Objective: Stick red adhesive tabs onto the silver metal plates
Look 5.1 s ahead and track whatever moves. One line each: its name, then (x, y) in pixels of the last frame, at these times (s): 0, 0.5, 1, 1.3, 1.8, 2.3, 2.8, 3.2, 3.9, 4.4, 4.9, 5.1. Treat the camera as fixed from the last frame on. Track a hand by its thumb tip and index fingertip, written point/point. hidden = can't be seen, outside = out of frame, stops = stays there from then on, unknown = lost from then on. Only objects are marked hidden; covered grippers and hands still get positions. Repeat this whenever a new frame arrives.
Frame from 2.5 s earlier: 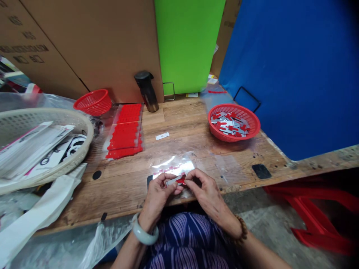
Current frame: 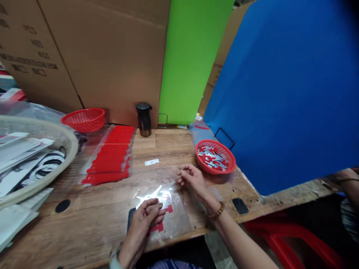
silver metal plate: (152, 162) (151, 162) (154, 183) (160, 205) (166, 215) (164, 222) (151, 194) (154, 191) (154, 191) (157, 199) (161, 216) (161, 216)
red adhesive tab: hidden hidden hidden hidden hidden hidden hidden hidden (164, 199) (172, 204) (167, 216) (167, 216)
left hand: (162, 204)/(158, 201) (161, 203)/(159, 201) (147, 193)/(155, 198) (160, 203)/(157, 201) (167, 215)/(164, 212) (167, 222)/(162, 218) (154, 194)/(150, 193) (157, 191)/(154, 189) (157, 191)/(154, 189) (159, 204)/(155, 195) (167, 220)/(164, 208) (167, 221)/(164, 209)
right hand: (182, 170)/(181, 169) (159, 162)/(157, 162) (162, 174)/(160, 177) (173, 203)/(167, 205) (177, 219)/(172, 215) (176, 228)/(172, 213) (173, 196)/(168, 197) (172, 196)/(167, 197) (170, 200)/(169, 206) (177, 202)/(179, 203) (174, 213)/(175, 216) (174, 213)/(175, 217)

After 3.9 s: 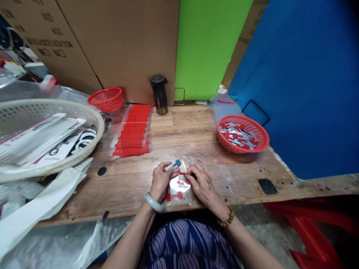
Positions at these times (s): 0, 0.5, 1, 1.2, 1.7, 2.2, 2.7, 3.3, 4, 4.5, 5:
silver metal plate: (173, 165) (177, 173) (182, 188) (183, 189) (183, 188) (183, 188) (182, 185) (181, 183) (181, 184) (180, 187) (181, 191)
red adhesive tab: (183, 173) (191, 178) (186, 187) (187, 187) (186, 187) (186, 187) (187, 185) (185, 183) (186, 183) (185, 187) (186, 192)
left hand: (176, 166)/(173, 164) (179, 176)/(175, 169) (187, 191)/(183, 180) (187, 192)/(183, 181) (187, 192)/(183, 180) (186, 191)/(183, 181) (188, 186)/(182, 180) (185, 183)/(180, 178) (186, 185)/(181, 179) (185, 187)/(179, 183) (186, 191)/(181, 186)
right hand: (189, 175)/(188, 180) (196, 177)/(198, 178) (193, 185)/(195, 188) (194, 186)/(195, 189) (193, 185)/(194, 189) (193, 185)/(193, 188) (192, 184)/(191, 187) (192, 182)/(190, 185) (193, 182)/(190, 185) (194, 181)/(194, 169) (188, 189)/(188, 189)

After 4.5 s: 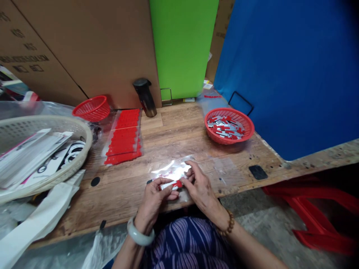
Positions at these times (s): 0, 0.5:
right hand: (186, 177)/(185, 166) (179, 186)/(181, 186)

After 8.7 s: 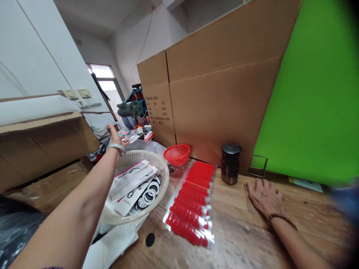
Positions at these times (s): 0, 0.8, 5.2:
right hand: (249, 184)/(256, 186) (249, 185)/(255, 187) (272, 196)/(260, 196)

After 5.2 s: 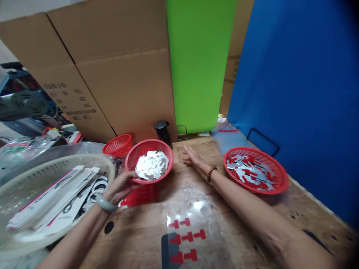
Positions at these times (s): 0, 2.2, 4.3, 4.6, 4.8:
red plastic basket: hidden (171, 158) hidden (28, 139) (33, 138)
right hand: (185, 146)/(182, 150) (192, 158)/(190, 160) unknown

